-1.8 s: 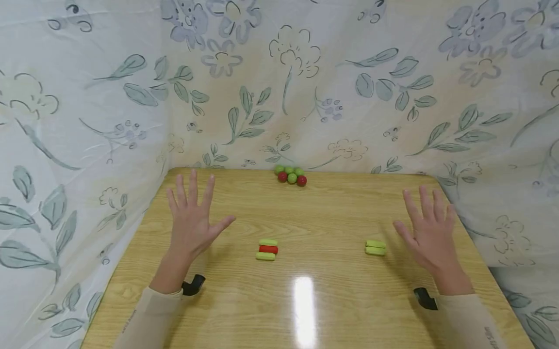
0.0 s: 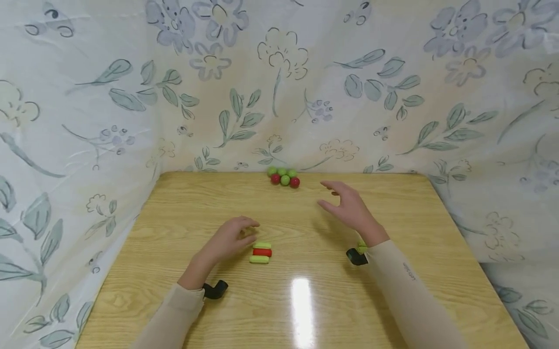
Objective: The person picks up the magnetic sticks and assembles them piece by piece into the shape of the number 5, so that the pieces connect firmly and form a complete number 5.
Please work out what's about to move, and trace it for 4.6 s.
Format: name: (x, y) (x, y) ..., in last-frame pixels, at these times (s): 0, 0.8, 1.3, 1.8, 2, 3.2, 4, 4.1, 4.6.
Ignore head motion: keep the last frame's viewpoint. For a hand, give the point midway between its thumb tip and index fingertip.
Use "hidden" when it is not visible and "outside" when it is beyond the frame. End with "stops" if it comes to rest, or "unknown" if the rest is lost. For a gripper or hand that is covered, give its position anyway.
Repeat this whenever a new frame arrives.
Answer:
yellow-green magnetic stick: (262, 245) (262, 245) (264, 244) (265, 239) (274, 230) (288, 222) stops
left hand: (259, 232) (264, 241) (264, 242) (267, 240) (275, 231) (287, 225) stops
right hand: (322, 192) (308, 183) (306, 182) (308, 182) (307, 182) (308, 178) (303, 177) stops

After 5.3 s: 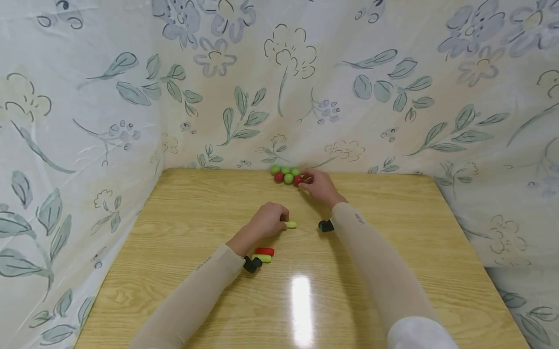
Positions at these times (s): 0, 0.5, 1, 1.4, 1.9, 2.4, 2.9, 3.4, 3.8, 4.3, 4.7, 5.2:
yellow-green magnetic stick: (289, 225) (288, 225) (288, 224) (289, 225) (289, 226) (289, 225) (288, 224) (287, 218) (290, 212) (292, 209) (294, 209) (296, 212)
red magnetic ball: (298, 180) (298, 181) (299, 181) (305, 184) (310, 186) (317, 189) (318, 192) (318, 195) (313, 199) (310, 205) (309, 208) (308, 211)
left hand: (288, 227) (288, 228) (288, 228) (287, 228) (287, 228) (288, 228) (287, 227) (287, 219) (290, 213) (291, 210) (294, 209) (296, 212)
right hand: (301, 179) (300, 180) (302, 181) (308, 184) (314, 185) (321, 189) (322, 191) (321, 194) (317, 200) (313, 205) (311, 209) (309, 212)

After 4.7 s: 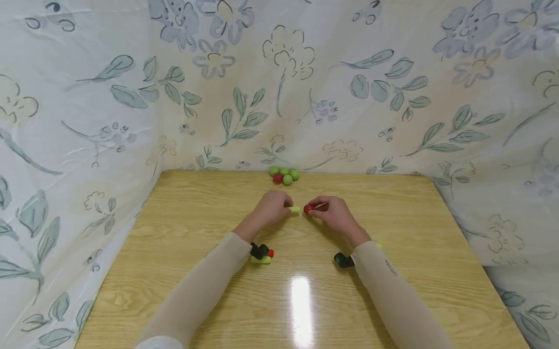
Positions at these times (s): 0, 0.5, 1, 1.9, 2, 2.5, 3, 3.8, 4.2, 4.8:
left hand: (293, 210) (295, 213) (295, 213) (287, 203) (284, 200) (272, 182) (273, 178) (278, 178) stops

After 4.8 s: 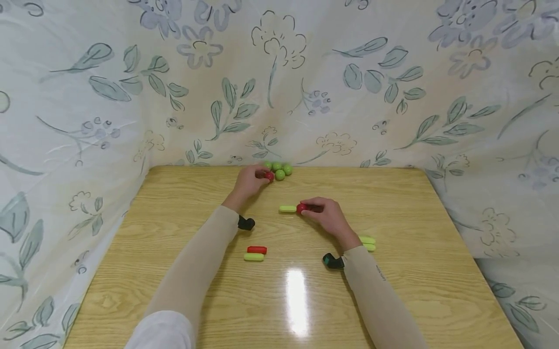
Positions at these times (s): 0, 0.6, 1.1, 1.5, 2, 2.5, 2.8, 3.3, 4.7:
red magnetic ball: (270, 176) (269, 181) (267, 186) (269, 193) (270, 199) (273, 203) stops
left hand: (271, 176) (272, 180) (270, 186) (271, 193) (271, 200) (274, 204) stops

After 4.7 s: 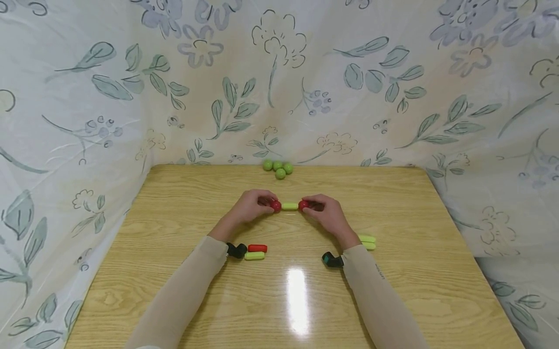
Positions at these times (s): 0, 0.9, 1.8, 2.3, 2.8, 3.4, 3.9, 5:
yellow-green magnetic stick: (367, 238) (367, 238) (367, 238) (367, 238) (367, 238) (367, 238) (363, 237) (356, 229)
right hand: (305, 205) (304, 205) (313, 200) (343, 205) (364, 222) (367, 233) (366, 237) (358, 230)

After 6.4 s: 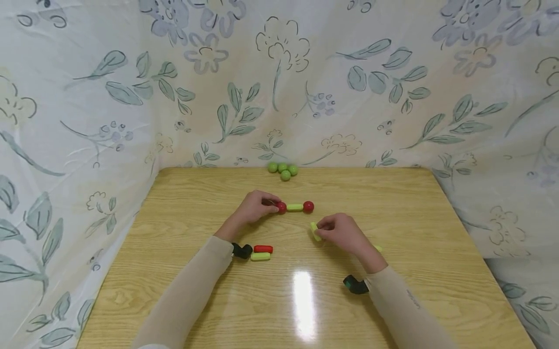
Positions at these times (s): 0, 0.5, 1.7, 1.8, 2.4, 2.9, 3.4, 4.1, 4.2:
yellow-green magnetic stick: (315, 232) (298, 229) (284, 221) stops
right hand: (318, 231) (300, 230) (285, 222) (285, 222) (284, 222) (283, 222) (284, 222) (305, 194) (308, 187)

